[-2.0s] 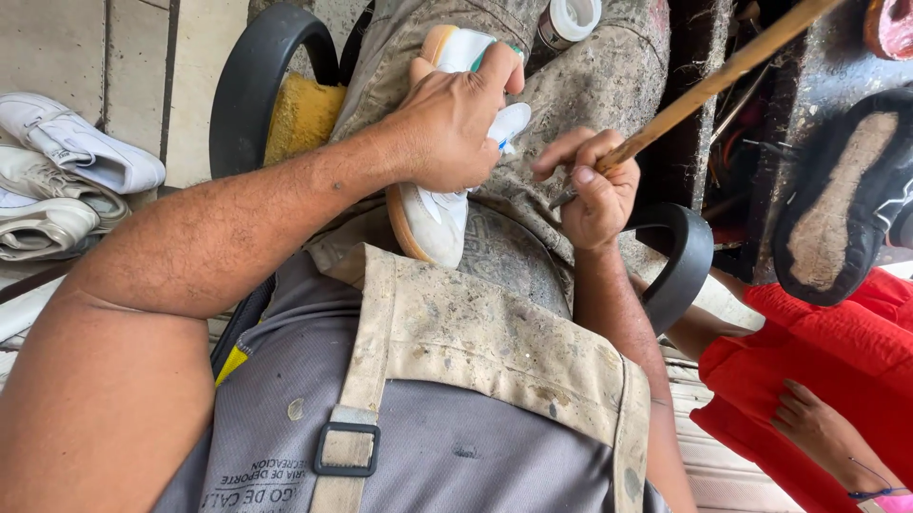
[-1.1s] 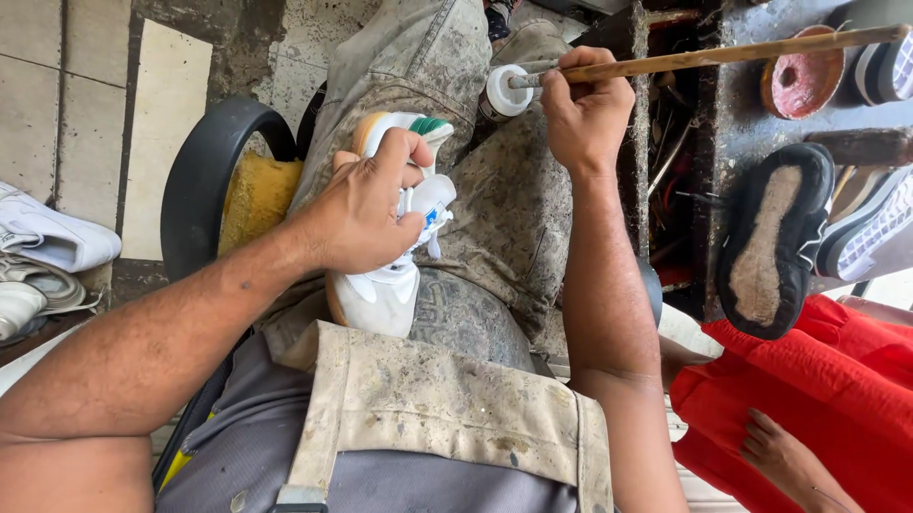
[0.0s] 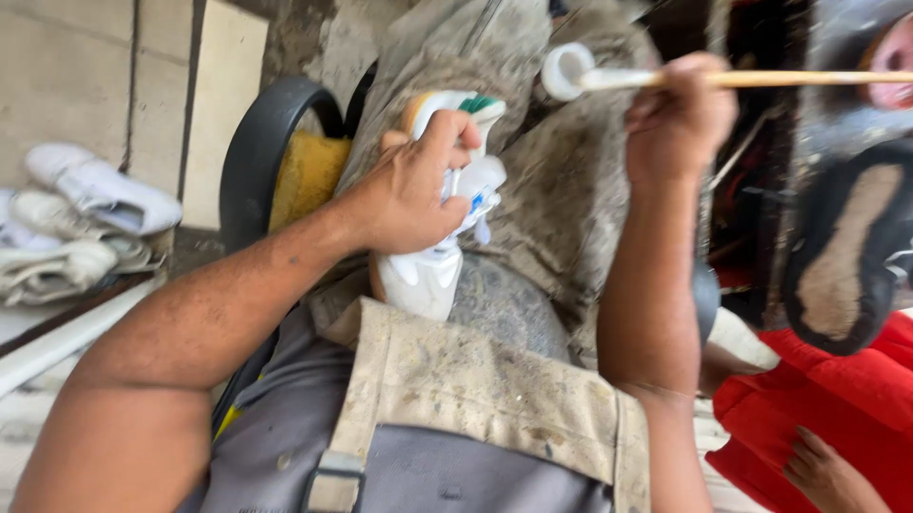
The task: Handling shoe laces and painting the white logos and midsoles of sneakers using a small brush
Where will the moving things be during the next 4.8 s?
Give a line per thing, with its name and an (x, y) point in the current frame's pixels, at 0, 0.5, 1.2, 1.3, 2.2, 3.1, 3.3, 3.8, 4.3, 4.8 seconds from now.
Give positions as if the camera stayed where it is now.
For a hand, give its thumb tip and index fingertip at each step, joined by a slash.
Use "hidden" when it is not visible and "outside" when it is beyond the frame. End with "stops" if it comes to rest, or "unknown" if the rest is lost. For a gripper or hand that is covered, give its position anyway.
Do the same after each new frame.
long wooden paintbrush: (749, 78) (669, 226) (666, 233) (666, 235) (664, 248) (666, 267) (663, 267) (661, 267) (661, 278) (662, 298)
right hand: (673, 72)/(677, 77) (601, 209)/(617, 205) (580, 207)/(598, 207) (579, 210)/(597, 209) (573, 214)/(593, 217) (572, 219)/(592, 224) (570, 220)/(589, 226) (565, 223)/(584, 229) (564, 228)/(583, 235) (555, 246)/(573, 248)

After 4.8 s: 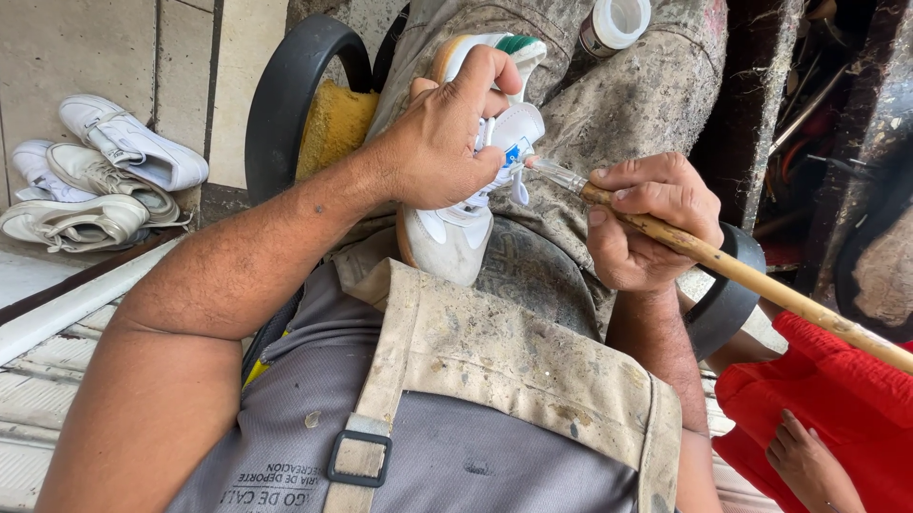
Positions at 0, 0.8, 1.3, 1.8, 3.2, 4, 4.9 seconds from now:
white sneaker with green stripes: (468, 167) (468, 167) (468, 166) (467, 165) (456, 171) (419, 174) (411, 177)
long wooden paintbrush: (720, 262) (717, 243) (721, 241) (718, 239) (627, 87) (611, 49) (508, 30)
left hand: (488, 155)/(507, 97) (490, 154)/(508, 98) (489, 155)/(508, 96) (489, 153)/(508, 97) (466, 156)/(472, 99) (411, 155)/(406, 96) (416, 150)/(407, 96)
right hand: (600, 202)/(620, 205) (604, 197)/(623, 200) (608, 195)/(630, 198) (604, 192)/(624, 198) (549, 160)/(566, 141) (470, 139)/(495, 126) (425, 151)/(456, 103)

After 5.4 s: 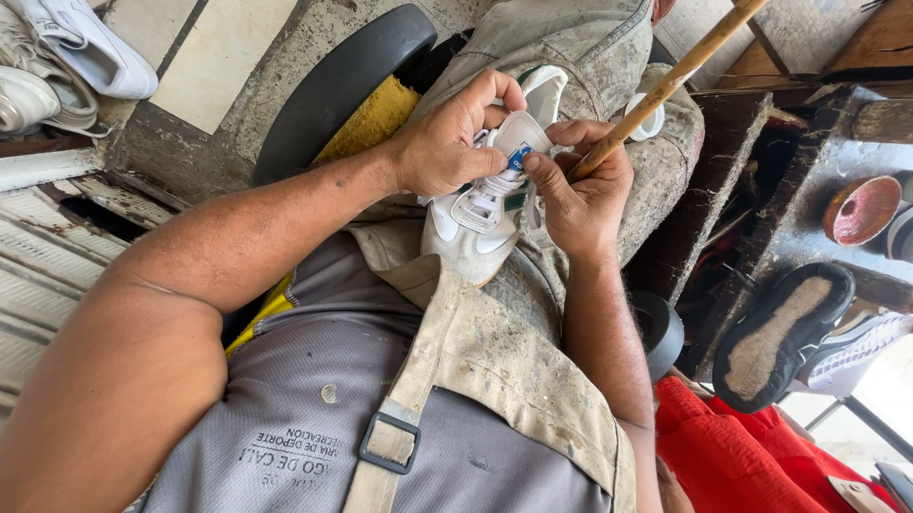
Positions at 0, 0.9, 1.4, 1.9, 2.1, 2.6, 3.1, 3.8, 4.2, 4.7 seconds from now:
white sneaker with green stripes: (495, 182) (494, 180) (500, 180) (499, 172) (497, 172) (500, 171) (500, 168) (492, 177) (492, 203) (495, 202)
long wooden paintbrush: (656, 95) (676, 87) (612, 212) (611, 192) (612, 189) (627, 198) (624, 191) (714, 245) (641, 277) (644, 274)
left hand: (503, 162)/(519, 115) (504, 161)/(522, 111) (496, 169)/(521, 106) (483, 171)/(524, 102) (484, 172)/(526, 102) (479, 172)/(527, 101) (479, 173)/(528, 101) (561, 127)/(588, 109) (565, 180)/(603, 173) (569, 187)/(604, 178)
right hand: (527, 156)/(567, 140) (590, 127)/(597, 121) (630, 228)/(639, 213) (645, 214)/(649, 194) (654, 213)/(654, 192) (673, 216)/(669, 198) (683, 210)/(671, 192) (707, 268)/(713, 260) (654, 288)/(663, 284) (658, 281)/(663, 274)

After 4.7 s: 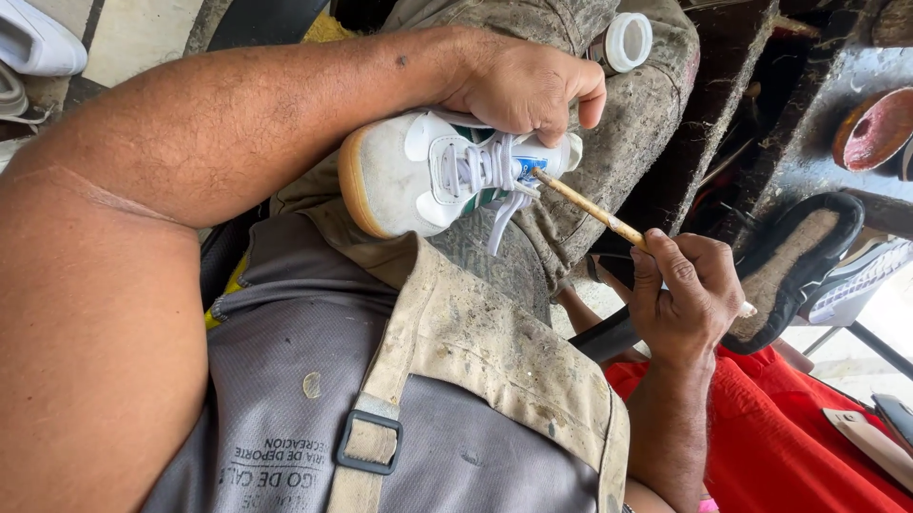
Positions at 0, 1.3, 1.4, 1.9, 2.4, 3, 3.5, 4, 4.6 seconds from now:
white sneaker with green stripes: (459, 168) (451, 168) (451, 170) (468, 166) (487, 154) (487, 154) (478, 158) (486, 144) (506, 143)
long wooden paintbrush: (631, 235) (618, 220) (618, 222) (761, 128) (671, 68) (666, 65) (648, 49) (761, 136) (727, 163)
left hand: (541, 144)/(582, 129) (531, 135)/(573, 122) (530, 136)/(573, 123) (556, 105)/(596, 76) (549, 73)/(569, 36) (537, 76)/(564, 38) (547, 66)/(560, 29) (565, 76)/(557, 24) (490, 253)/(494, 76)
right hand: (646, 242)/(652, 234) (631, 228)/(632, 212) (630, 228)/(629, 212) (602, 178)/(632, 153) (561, 129)/(570, 123) (548, 124)/(582, 109) (549, 114)/(595, 80) (662, 201)/(650, 119) (586, 228)/(617, 151)

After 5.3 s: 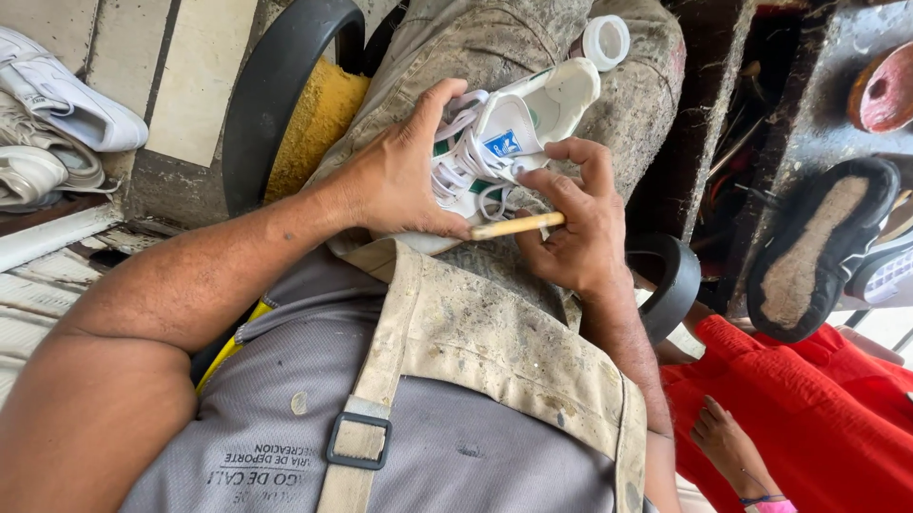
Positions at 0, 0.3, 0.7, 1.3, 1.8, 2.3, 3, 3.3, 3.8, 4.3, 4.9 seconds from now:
white sneaker with green stripes: (492, 154) (489, 150) (815, 82) outside outside outside stops
long wooden paintbrush: (531, 224) (568, 201) (631, 240) (740, 74) (789, 103) (739, 132) (778, 94) (797, 90) (802, 145) (802, 145) hidden
left hand: (472, 241)/(465, 89) (473, 230)/(469, 85) (731, 216)/outside outside outside unknown
right hand: (524, 218)/(521, 180) (559, 204)/(599, 144) (636, 161)/(677, 116) (681, 156)/(676, 145) (770, 189)/(770, 183) (654, 169)/(694, 153) (744, 151)/(763, 128) (745, 152)/(774, 132) (661, 224)/(680, 192) (743, 146)/(746, 122) (732, 119)/(730, 105)

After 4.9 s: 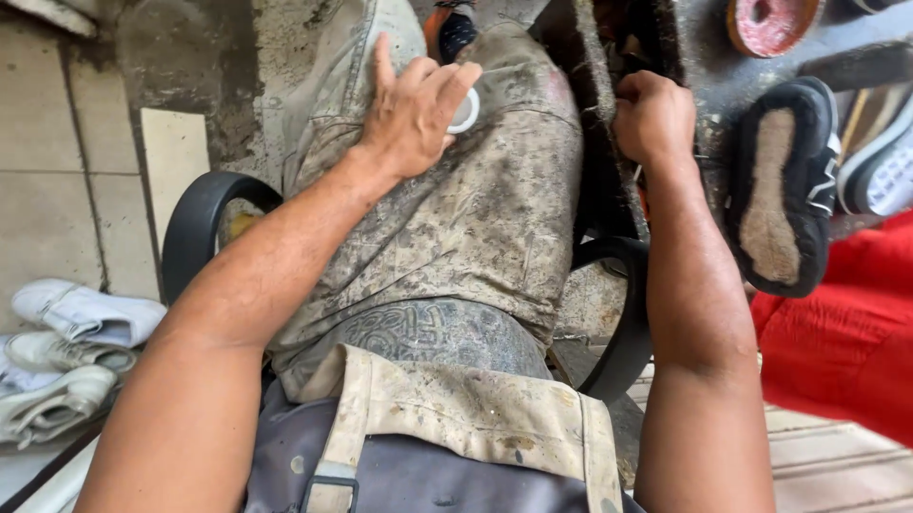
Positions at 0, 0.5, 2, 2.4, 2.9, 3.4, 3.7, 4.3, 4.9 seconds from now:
long wooden paintbrush: hidden hidden (718, 231) (908, 274) outside outside (762, 102) (666, 180) (606, 139)
black sneaker with worn sole: (783, 185) (783, 185) (783, 185) (783, 185) (786, 204) (768, 254) (512, 228) (339, 157) (332, 211)
left hand: (457, 128)/(479, 59) (457, 134)/(481, 77) (454, 124)/(471, 66) (457, 162)/(472, 68) (419, 187)/(403, 107) (528, 302)/(561, 161) (478, 283)/(531, 209) (279, 160)/(299, 119) (268, 205)/(303, 137)
right hand: (625, 105)/(619, 90) (620, 107)/(609, 104) (614, 186)/(612, 185) (825, 268)/(846, 275) (802, 303)/(849, 289) outside (667, 143)/(685, 72) (546, 168)/(564, 163) (505, 123)/(508, 122)

